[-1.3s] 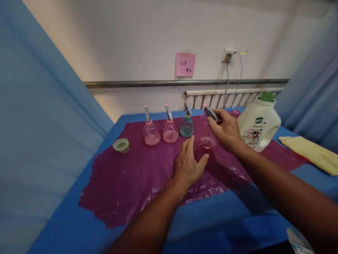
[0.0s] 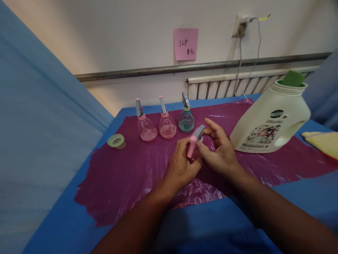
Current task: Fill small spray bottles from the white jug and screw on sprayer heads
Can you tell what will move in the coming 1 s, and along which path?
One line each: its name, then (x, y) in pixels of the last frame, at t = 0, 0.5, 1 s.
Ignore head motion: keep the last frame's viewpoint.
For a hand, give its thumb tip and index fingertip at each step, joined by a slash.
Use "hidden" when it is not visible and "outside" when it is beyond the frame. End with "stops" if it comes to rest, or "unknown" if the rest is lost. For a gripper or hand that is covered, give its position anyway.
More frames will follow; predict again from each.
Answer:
grey and pink sprayer head: (196, 138) (200, 137) (206, 136)

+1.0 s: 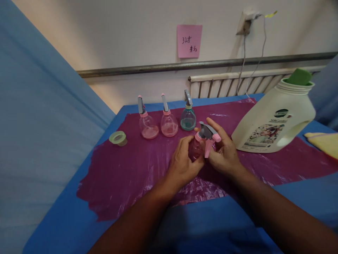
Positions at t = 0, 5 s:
grey and pink sprayer head: (208, 134) (131, 183)
right hand: (198, 144)/(205, 119) (300, 120)/(293, 113)

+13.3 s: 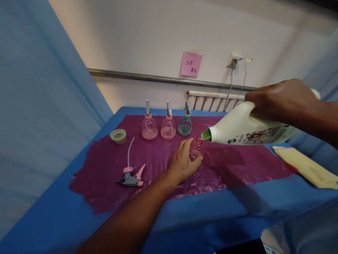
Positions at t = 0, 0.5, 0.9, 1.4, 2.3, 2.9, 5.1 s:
white jug with green spout: (254, 126) (253, 125) (253, 126) (253, 125) (254, 125) (254, 125) (246, 129)
right hand: (254, 108)/(254, 109) (255, 108)/(254, 109) (255, 108)/(254, 109) (255, 109)/(254, 109) (256, 108)/(255, 108) (255, 107)/(255, 108) (257, 137)/(259, 134)

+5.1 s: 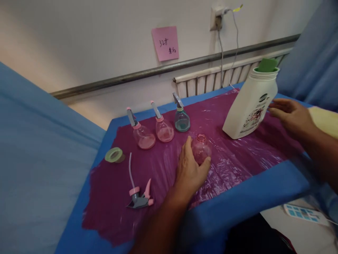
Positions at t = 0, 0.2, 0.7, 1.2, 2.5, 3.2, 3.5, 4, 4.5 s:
grey and pink sprayer head: (139, 200) (139, 200) (139, 200) (147, 206) (198, 126) (201, 126) (196, 125) (195, 127) (199, 127)
left hand: (207, 159)/(189, 137) (208, 156)/(185, 133) (160, 163)/(156, 149) (152, 209)/(153, 196) (204, 128)/(200, 128) (204, 134)/(199, 127) (202, 137)/(196, 128) (204, 135)/(196, 132) (205, 134)/(199, 132)
right hand: (268, 110)/(269, 104) (284, 119)/(288, 117) (203, 152)/(195, 124) (203, 160)/(194, 136) (200, 161)/(193, 139) (201, 161)/(194, 141) stops

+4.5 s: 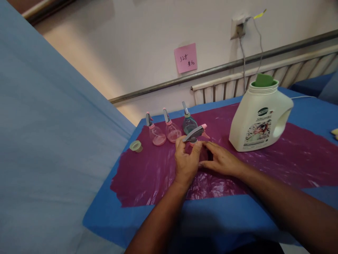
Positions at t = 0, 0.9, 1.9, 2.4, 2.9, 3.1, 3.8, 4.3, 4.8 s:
clear pink spray bottle body: (202, 155) (198, 152) (196, 146) stops
grey and pink sprayer head: (195, 133) (201, 136) (194, 127) (196, 125) (194, 126) stops
left hand: (197, 141)/(195, 138) (191, 151)/(184, 139) (201, 151)/(195, 134) (197, 146)/(186, 128) (198, 145)/(195, 131) (199, 144)/(198, 133) (198, 146)/(194, 128) (201, 144)/(195, 129) (200, 145)/(194, 127)
right hand: (198, 164)/(195, 144) (200, 164)/(198, 144) (199, 130)/(197, 130) (197, 129)/(195, 117) (197, 131)/(202, 127) (192, 132)/(200, 126) (194, 138)/(198, 125) (194, 135)/(197, 126) (194, 136)/(200, 120)

